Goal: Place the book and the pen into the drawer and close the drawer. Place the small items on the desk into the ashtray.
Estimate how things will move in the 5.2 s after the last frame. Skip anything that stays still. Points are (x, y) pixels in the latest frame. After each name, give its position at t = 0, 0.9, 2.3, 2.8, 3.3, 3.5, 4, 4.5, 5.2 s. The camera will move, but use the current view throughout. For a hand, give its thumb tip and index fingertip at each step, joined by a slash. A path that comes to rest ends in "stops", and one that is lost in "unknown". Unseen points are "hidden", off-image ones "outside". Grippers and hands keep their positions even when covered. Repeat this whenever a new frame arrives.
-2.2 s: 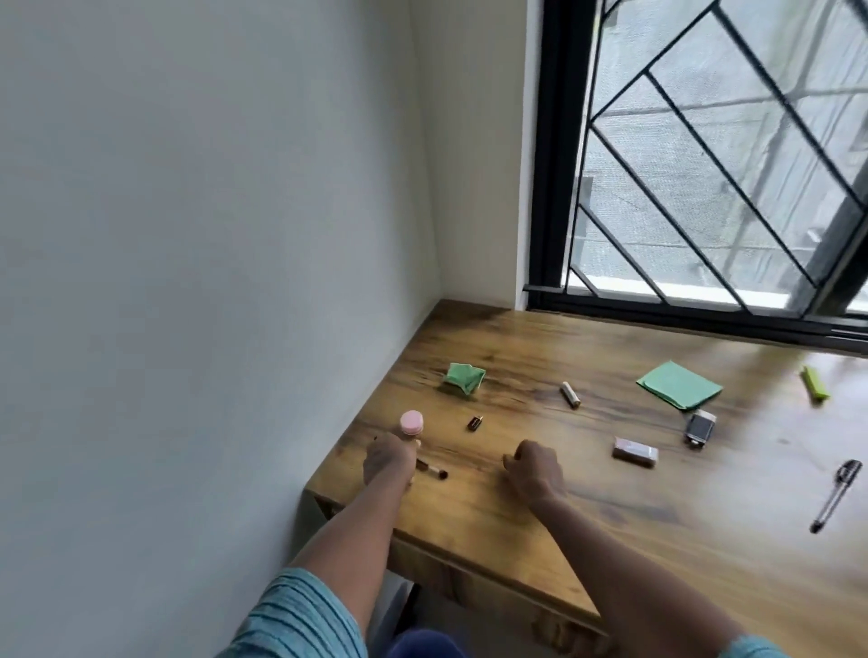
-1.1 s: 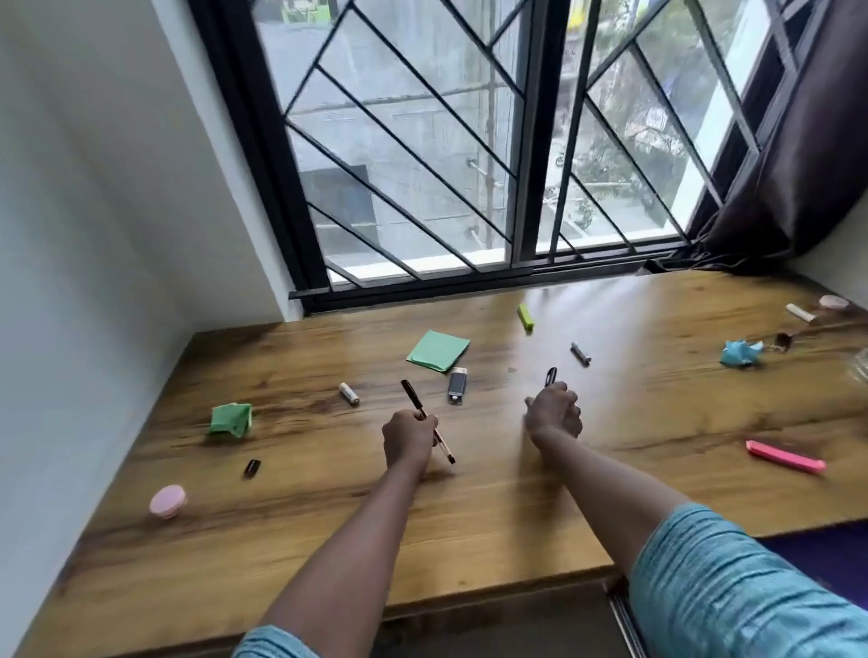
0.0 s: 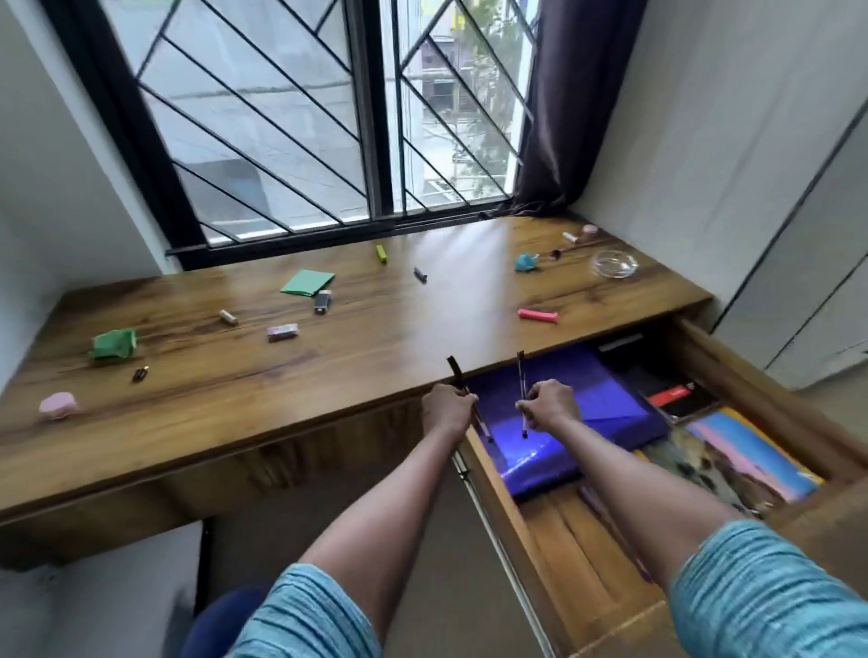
black-capped pen: (469, 397) (575, 546) (647, 539) (647, 539) (647, 539) (647, 539) hidden hidden hidden
clear pen with black cap: (522, 393) (604, 529) (666, 531) (666, 531) (666, 531) (666, 531) hidden hidden hidden
wooden drawer with books and folder: (651, 482) (651, 482) hidden hidden (573, 404) (573, 399) (565, 379) (577, 362) (609, 342)
left hand: (476, 395)/(472, 404) (550, 549)/(547, 549) unknown
right hand: (518, 406)/(525, 413) (589, 525)/(580, 527) unknown

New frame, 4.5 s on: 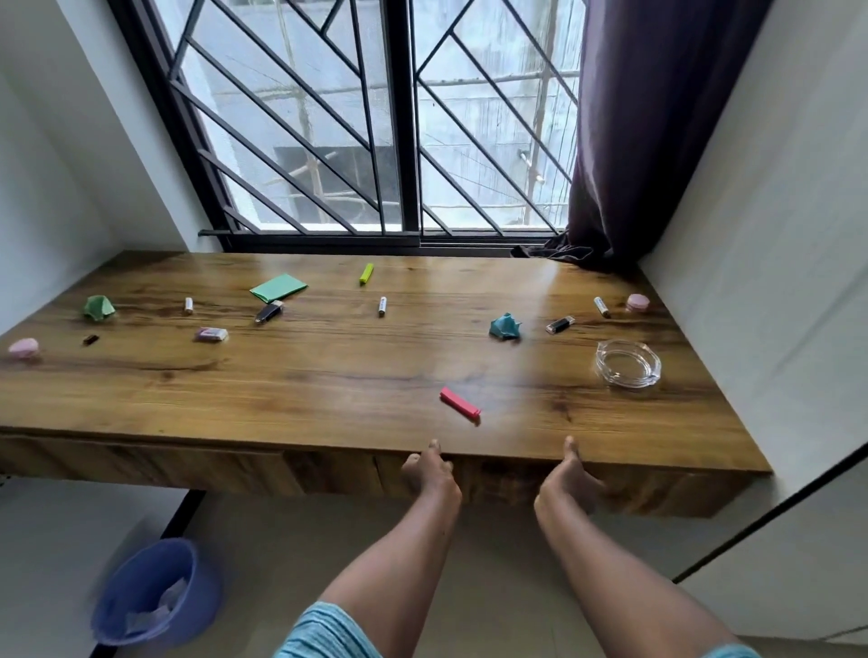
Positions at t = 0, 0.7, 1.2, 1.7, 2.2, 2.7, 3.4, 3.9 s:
wooden drawer with books and folder: (505, 482) (560, 496) stops
white battery: (382, 305) (382, 305) (449, 312) (529, 320) (626, 329) (623, 342) (619, 362) hidden
white battery: (601, 307) (601, 307) (611, 316) (622, 327) (635, 340) (632, 348) (629, 362) hidden
left hand: (441, 446)/(432, 457) (442, 356)/(436, 350) (384, 295)/(374, 300) (449, 271)/(455, 269) (625, 341)/(617, 340) (620, 353)/(617, 355) (524, 339)/(525, 342) (259, 353)/(266, 350)
right hand: (572, 438)/(579, 479) (602, 358)/(613, 353) (583, 287)/(587, 290) (600, 283)/(602, 293) (647, 325)/(641, 326) (646, 343)/(634, 354) (558, 331)/(550, 329) (325, 332)/(322, 333)

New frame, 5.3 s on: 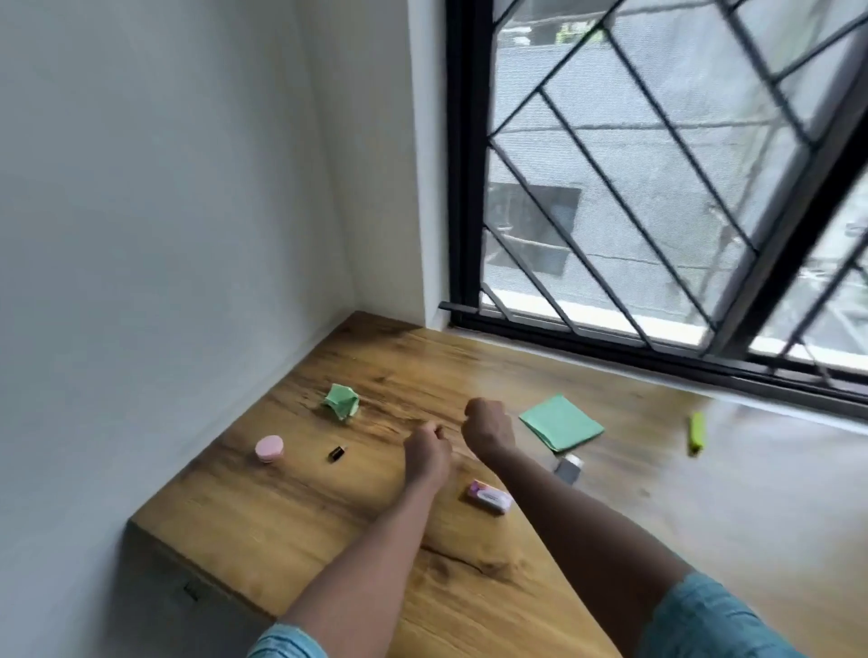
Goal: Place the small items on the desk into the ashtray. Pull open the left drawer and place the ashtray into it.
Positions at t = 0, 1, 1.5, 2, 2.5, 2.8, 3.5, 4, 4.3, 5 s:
empty wooden drawer: (360, 653) (360, 653) (360, 653) (360, 653) (360, 653) (360, 653) outside outside outside outside
left hand: (439, 433)/(439, 422) outside outside outside outside outside outside outside outside outside
right hand: (478, 419)/(468, 416) outside outside outside outside outside outside outside outside outside

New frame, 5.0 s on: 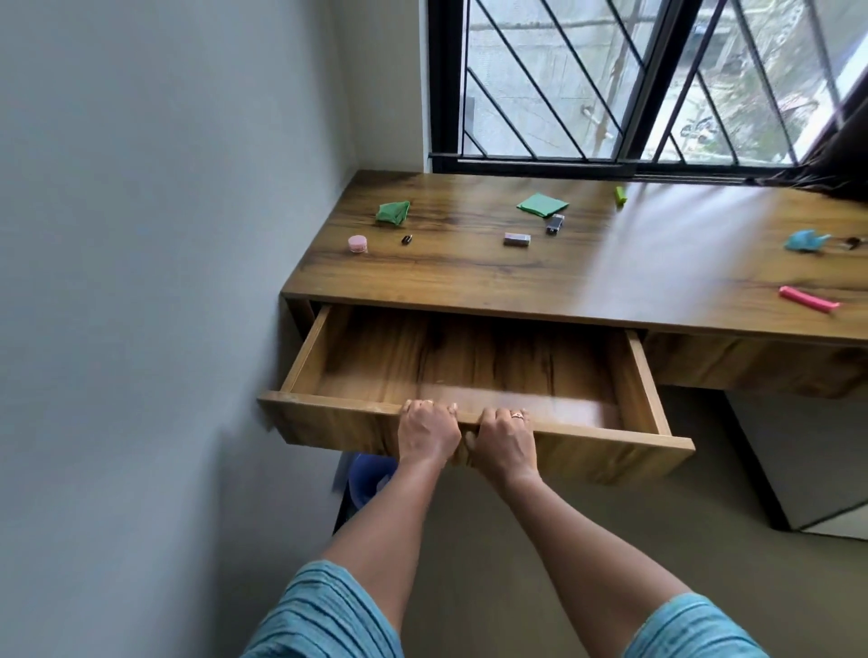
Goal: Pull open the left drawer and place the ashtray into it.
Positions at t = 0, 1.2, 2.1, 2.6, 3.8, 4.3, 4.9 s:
glass ashtray: outside outside outside outside outside outside (775, 329)
empty wooden drawer: (475, 387) (466, 474) (479, 461) stops
left hand: (450, 400)/(439, 413) (429, 562)/(424, 584) (755, 442)/(734, 438) outside outside outside (740, 328)/(719, 320)
right hand: (473, 424)/(487, 419) (478, 589)/(486, 601) (784, 463)/(767, 462) outside outside outside (776, 355)/(748, 298)

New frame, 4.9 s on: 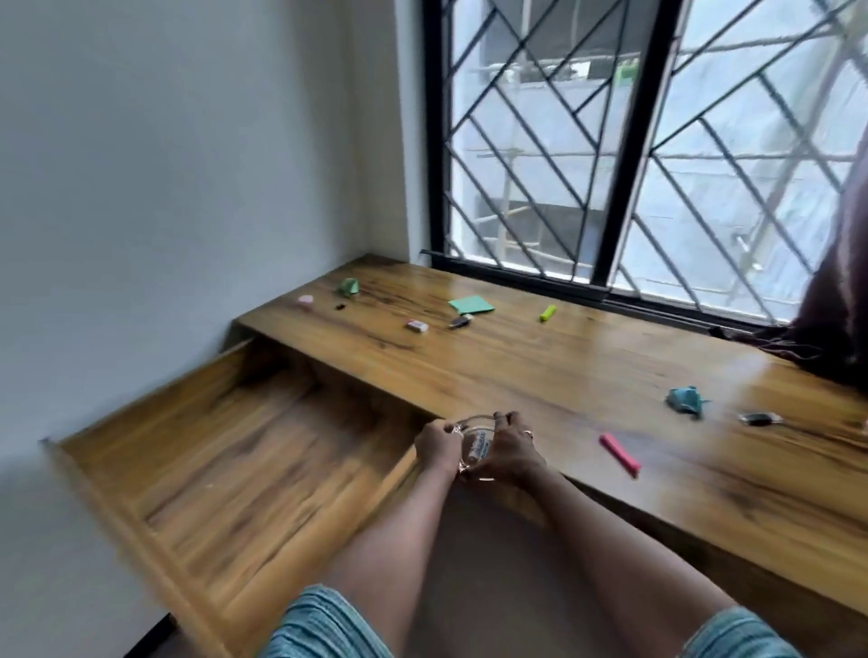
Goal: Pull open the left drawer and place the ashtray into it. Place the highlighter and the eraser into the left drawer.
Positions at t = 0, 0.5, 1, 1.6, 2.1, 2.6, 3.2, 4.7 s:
glass ashtray: (479, 448) (277, 505) (251, 551) (261, 570) (271, 568) stops
pink highlighter: (620, 453) (620, 453) (620, 453) (620, 453) (620, 453) (620, 453) (607, 434) (566, 402)
yellow-green highlighter: (548, 313) (548, 313) (548, 313) (548, 313) (548, 313) (548, 313) (548, 313) (511, 364)
left hand: (457, 438)/(458, 428) (254, 495)/(261, 490) (229, 536)/(236, 544) (246, 546)/(250, 552) (320, 501)/(328, 506) (508, 469)/(517, 463) (541, 388)/(547, 385) (506, 375)/(499, 371)
right hand: (457, 469)/(493, 417) (253, 543)/(294, 462) (220, 580)/(268, 503) (243, 582)/(285, 522) (319, 522)/(333, 494) (568, 488)/(566, 474) (613, 429)/(615, 429) (569, 404)/(573, 403)

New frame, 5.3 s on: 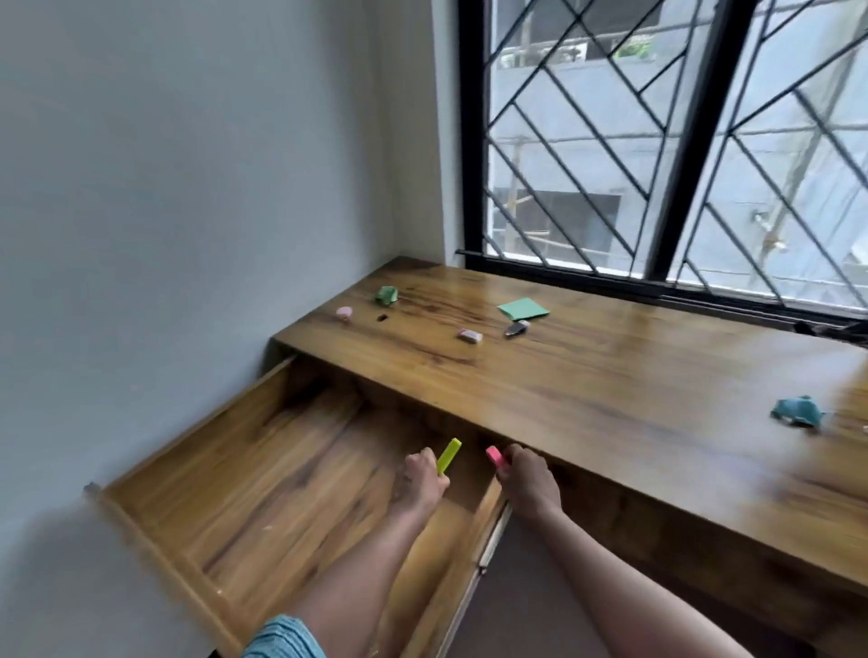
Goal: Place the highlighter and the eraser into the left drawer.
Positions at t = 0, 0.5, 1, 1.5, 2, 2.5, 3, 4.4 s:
pink highlighter: (496, 457) (343, 526) (291, 576) (280, 594) (288, 584) (288, 584) hidden hidden
yellow-green highlighter: (448, 456) (287, 536) (276, 551) (276, 548) (262, 557) (247, 568) hidden hidden
left hand: (442, 472)/(431, 462) (278, 555)/(278, 547) (268, 563)/(270, 555) (268, 553)/(272, 552) (274, 527)/(278, 531) (416, 548)/(425, 549) (661, 618)/(649, 602) (731, 379)/(729, 376)
right hand: (499, 458)/(503, 463) (350, 539)/(348, 514) (287, 571)/(305, 557) (298, 569)/(309, 555) (322, 544)/(327, 542) (455, 573)/(461, 561) (736, 654)/(742, 640) outside

